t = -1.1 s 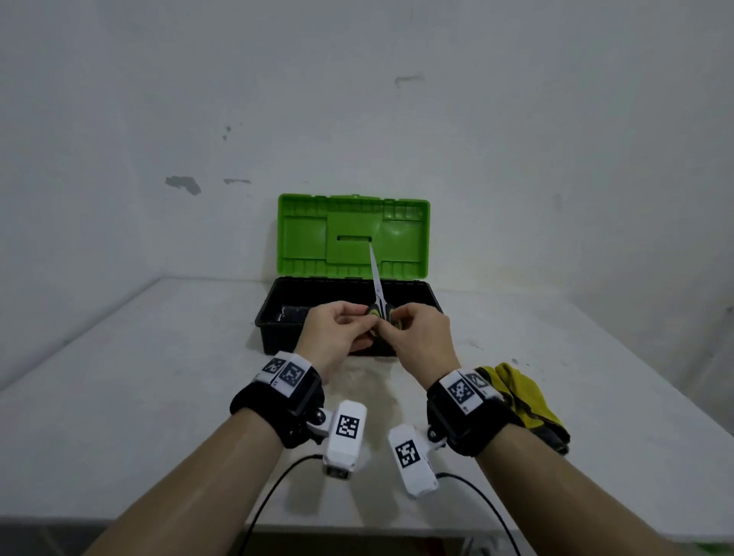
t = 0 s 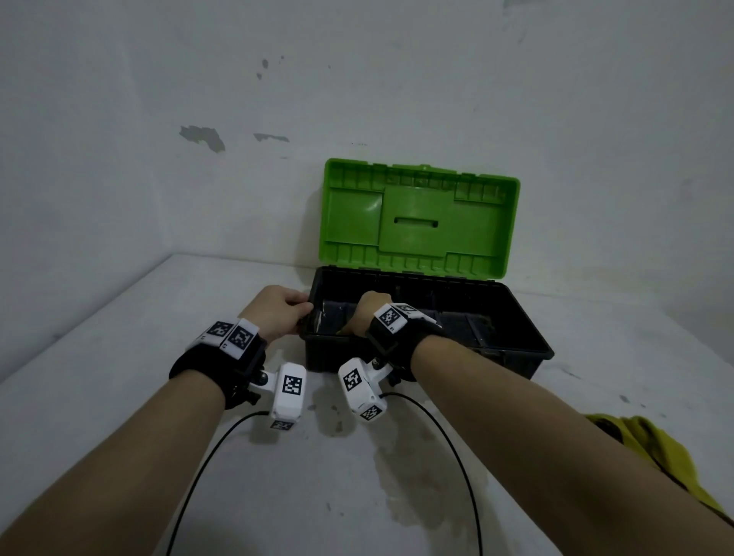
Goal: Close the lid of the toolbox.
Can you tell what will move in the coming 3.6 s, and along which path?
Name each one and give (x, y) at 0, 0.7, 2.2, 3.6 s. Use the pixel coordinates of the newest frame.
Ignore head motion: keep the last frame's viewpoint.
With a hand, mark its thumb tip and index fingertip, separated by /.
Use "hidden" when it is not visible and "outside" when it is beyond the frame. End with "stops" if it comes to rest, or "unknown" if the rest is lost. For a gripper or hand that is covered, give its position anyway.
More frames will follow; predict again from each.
green toolbox lid: (417, 220) (417, 220) (436, 257) (433, 305)
left hand: (305, 310)/(310, 307) (324, 276)/(318, 271) (315, 241)/(317, 250) (304, 347)/(284, 311)
right hand: (334, 326)/(358, 324) (448, 289)/(454, 304) (550, 263)/(534, 270) (551, 359)/(562, 333)

